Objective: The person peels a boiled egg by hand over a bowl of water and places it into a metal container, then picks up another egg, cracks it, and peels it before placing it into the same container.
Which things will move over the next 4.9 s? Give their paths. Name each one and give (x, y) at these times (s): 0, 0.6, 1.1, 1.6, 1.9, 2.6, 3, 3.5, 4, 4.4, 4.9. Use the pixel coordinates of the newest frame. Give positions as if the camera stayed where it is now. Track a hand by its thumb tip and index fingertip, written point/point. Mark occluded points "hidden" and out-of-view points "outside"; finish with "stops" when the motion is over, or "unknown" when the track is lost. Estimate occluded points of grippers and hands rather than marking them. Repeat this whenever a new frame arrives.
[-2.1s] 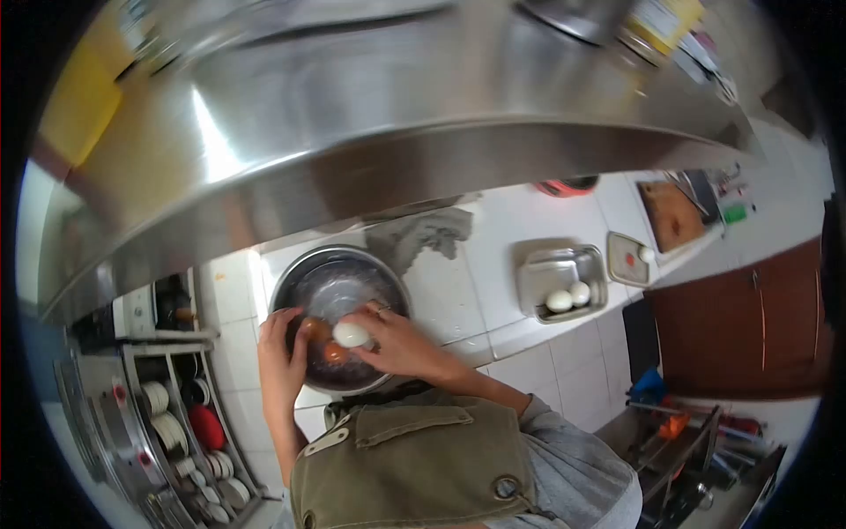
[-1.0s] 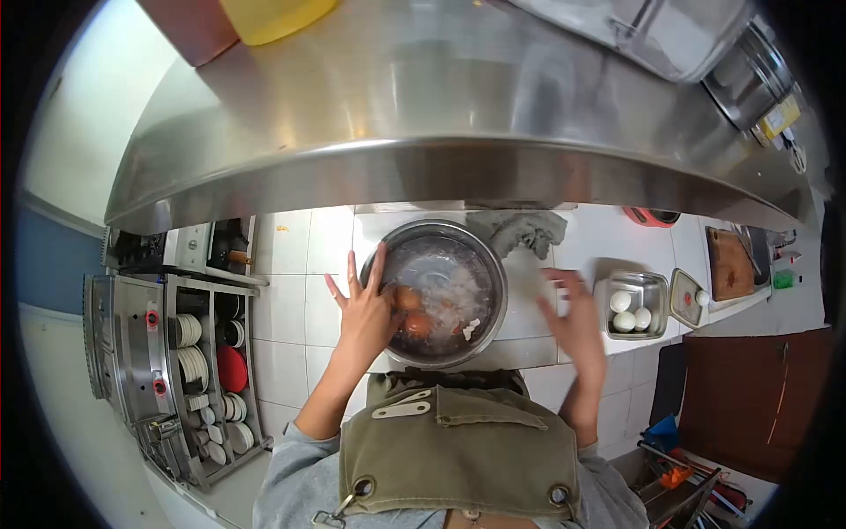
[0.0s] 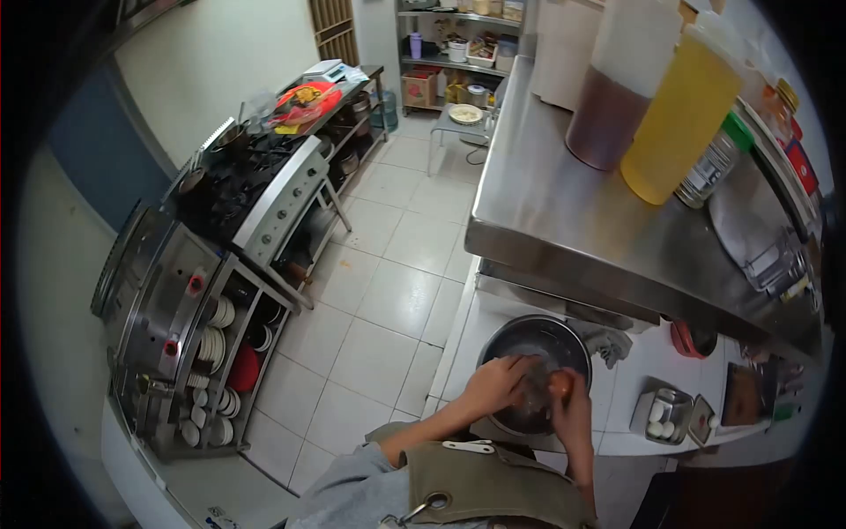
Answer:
brown boiled egg: (560, 384) (597, 397) (594, 399) (592, 399) (590, 397) (591, 399) (588, 404) (591, 401) (594, 397) (592, 401) (609, 401)
right hand: (550, 392)/(566, 371) (595, 402)/(603, 386) (587, 407)/(605, 395) (581, 406)/(597, 395) (581, 403)/(598, 389) (584, 407)/(596, 393) (583, 409)/(592, 397) (578, 416)/(583, 393) (588, 406)/(599, 390) (582, 408)/(602, 391) (598, 406)/(616, 394)

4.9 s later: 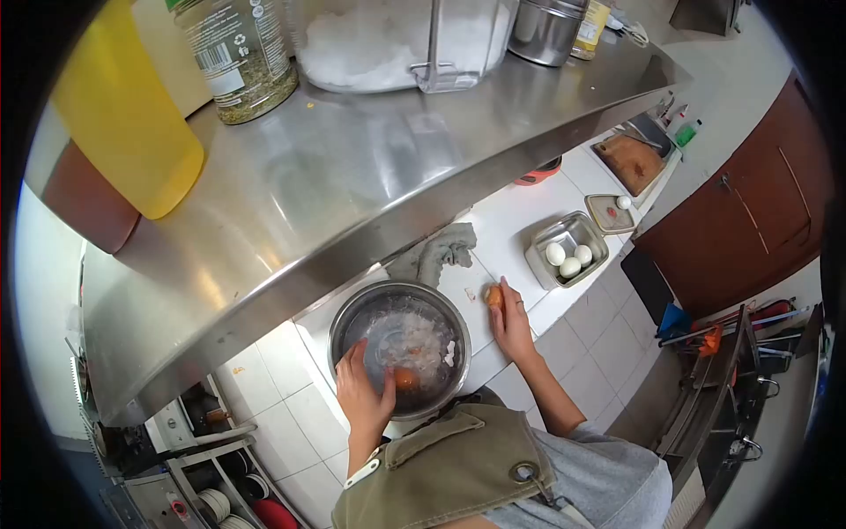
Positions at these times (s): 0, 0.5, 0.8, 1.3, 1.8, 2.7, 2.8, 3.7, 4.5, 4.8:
brown boiled egg: (494, 296) (481, 301) (476, 304) (482, 305) (480, 292) (475, 271) (468, 276) (373, 347) (375, 355) (372, 355)
left hand: (387, 370)/(362, 342) (386, 370)/(362, 341) (386, 371)/(362, 343) (386, 370)/(362, 343) (389, 373)/(365, 343) (387, 371)/(363, 342) (387, 371)/(362, 342) (372, 360)/(363, 339) (387, 365)/(364, 344) (382, 364)/(362, 343)
right hand: (489, 309)/(495, 284) (483, 311)/(481, 293) (479, 314)/(478, 293) (483, 320)/(483, 292) (475, 289)/(488, 256) (481, 244)/(491, 226) (471, 276)/(479, 251) (386, 360)/(386, 336) (395, 352)/(393, 343) (397, 342)/(392, 332)

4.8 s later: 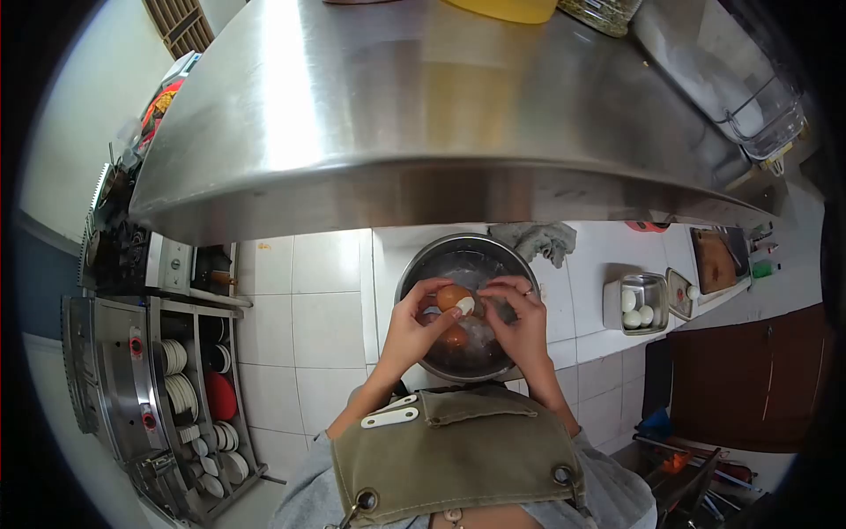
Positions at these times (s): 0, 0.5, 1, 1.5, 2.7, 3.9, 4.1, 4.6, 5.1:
right hand: (486, 300)/(488, 288) (477, 313)/(481, 302) (475, 317)/(481, 305) (480, 311)/(482, 299) (480, 311)/(483, 307) (482, 311)/(485, 304) (480, 311)/(481, 304) (481, 309)/(487, 308) (479, 317)/(483, 303)

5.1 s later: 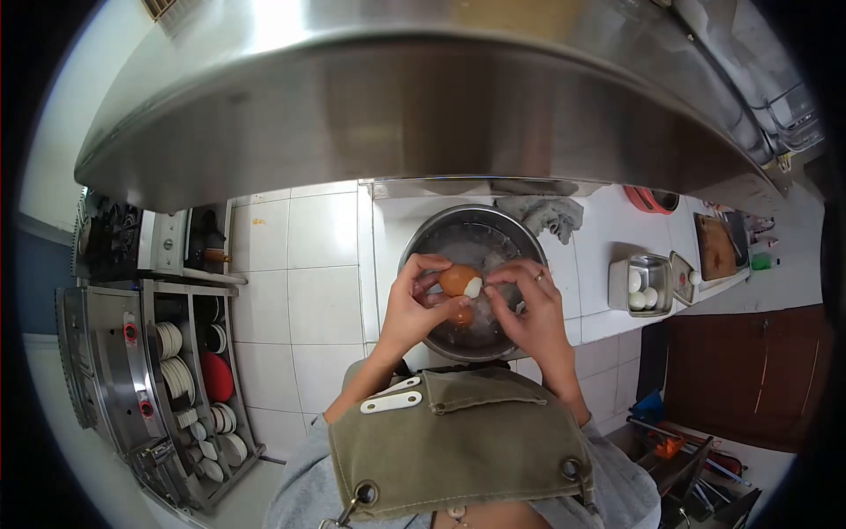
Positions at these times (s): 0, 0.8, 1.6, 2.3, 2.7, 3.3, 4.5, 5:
left hand: (466, 302)/(446, 266) (468, 305)/(431, 275) (468, 304)/(432, 291) (464, 305)/(431, 300) (464, 302)/(429, 297) (468, 304)/(425, 282) (468, 310)/(433, 281) (470, 307)/(433, 280)
right hand: (490, 294)/(495, 279) (477, 300)/(475, 277) (481, 298)/(481, 284) (476, 299)/(485, 288) (479, 298)/(485, 287) (478, 297)/(475, 288) (479, 298)/(483, 290) (479, 298)/(479, 280)

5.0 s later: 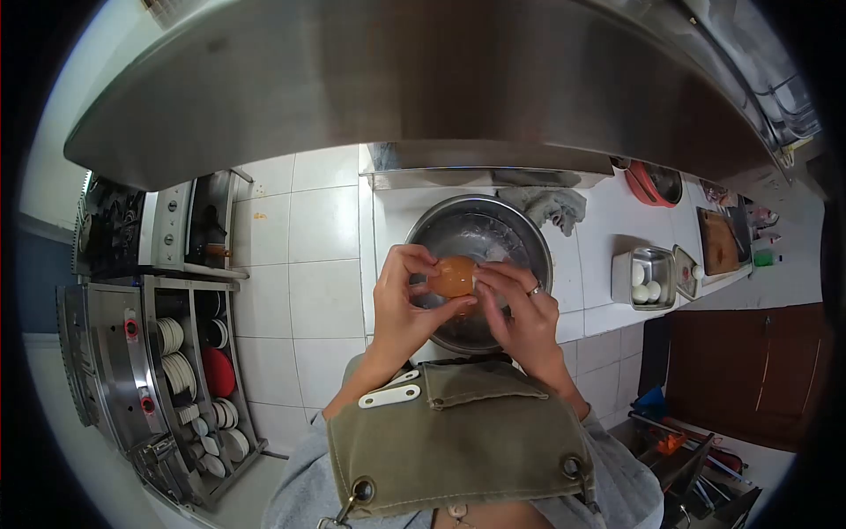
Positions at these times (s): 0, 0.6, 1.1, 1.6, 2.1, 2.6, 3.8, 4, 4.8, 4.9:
brown boiled egg: (453, 276) (452, 280) (449, 280) (449, 282) (444, 280) (451, 289) stops
left hand: (472, 298)/(435, 270) (466, 300)/(435, 273) (467, 301)/(433, 273) (461, 302)/(432, 272) (459, 307)/(419, 266) (465, 315)/(432, 273) stops
right hand: (481, 288)/(481, 269) (479, 291)/(485, 282) (478, 288)/(480, 271) (477, 290)/(484, 280) (480, 299)/(485, 289) (475, 299)/(471, 283) (482, 307)/(480, 282) (480, 306)/(486, 278) (493, 296)/(491, 283) (490, 297)/(489, 286)

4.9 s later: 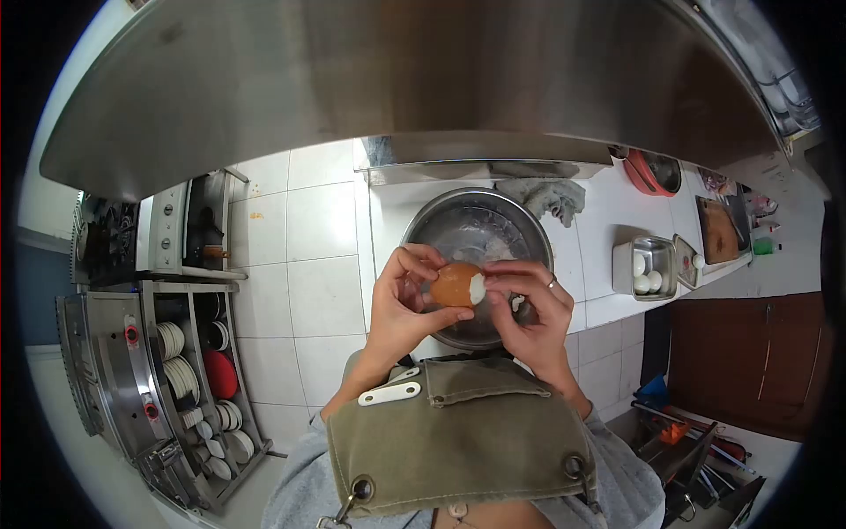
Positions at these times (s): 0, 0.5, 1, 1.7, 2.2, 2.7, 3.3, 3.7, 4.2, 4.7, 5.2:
left hand: (469, 316)/(433, 274) (471, 306)/(424, 280) (472, 309)/(427, 285) (468, 298)/(429, 281) (475, 313)/(433, 283) (452, 300)/(431, 264) (465, 298)/(454, 258) (469, 307)/(457, 267) (466, 307)/(453, 268) (467, 306)/(450, 265) (469, 315)/(451, 271)
right hand: (491, 293)/(490, 281) (484, 288)/(485, 273) (490, 283)/(497, 273) (484, 284)/(489, 273) (496, 281)/(502, 272) (502, 278)/(505, 269) (484, 288)/(482, 261) (491, 286)/(489, 266) (495, 279)/(494, 263) (488, 291)/(489, 274) (495, 281)/(497, 271)

